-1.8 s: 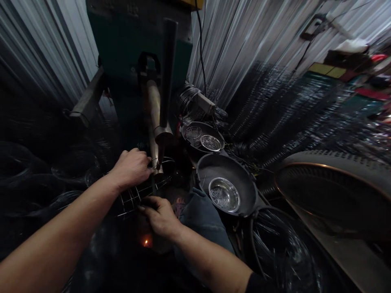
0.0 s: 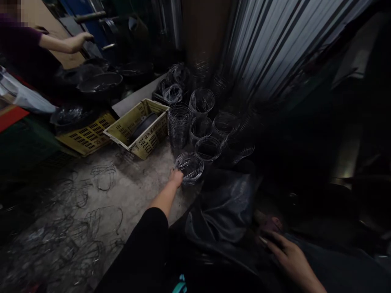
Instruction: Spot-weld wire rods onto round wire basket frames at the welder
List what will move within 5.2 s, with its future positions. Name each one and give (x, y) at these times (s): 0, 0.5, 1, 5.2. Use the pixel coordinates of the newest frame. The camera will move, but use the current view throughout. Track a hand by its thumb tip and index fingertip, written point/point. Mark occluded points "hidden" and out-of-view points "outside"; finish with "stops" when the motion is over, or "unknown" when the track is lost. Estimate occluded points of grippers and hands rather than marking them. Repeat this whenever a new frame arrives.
round wire basket frame: (189, 166) (190, 167) (269, 204) (315, 191)
right hand: (264, 239)/(260, 234) (264, 239)/(260, 234) outside/(351, 217) outside

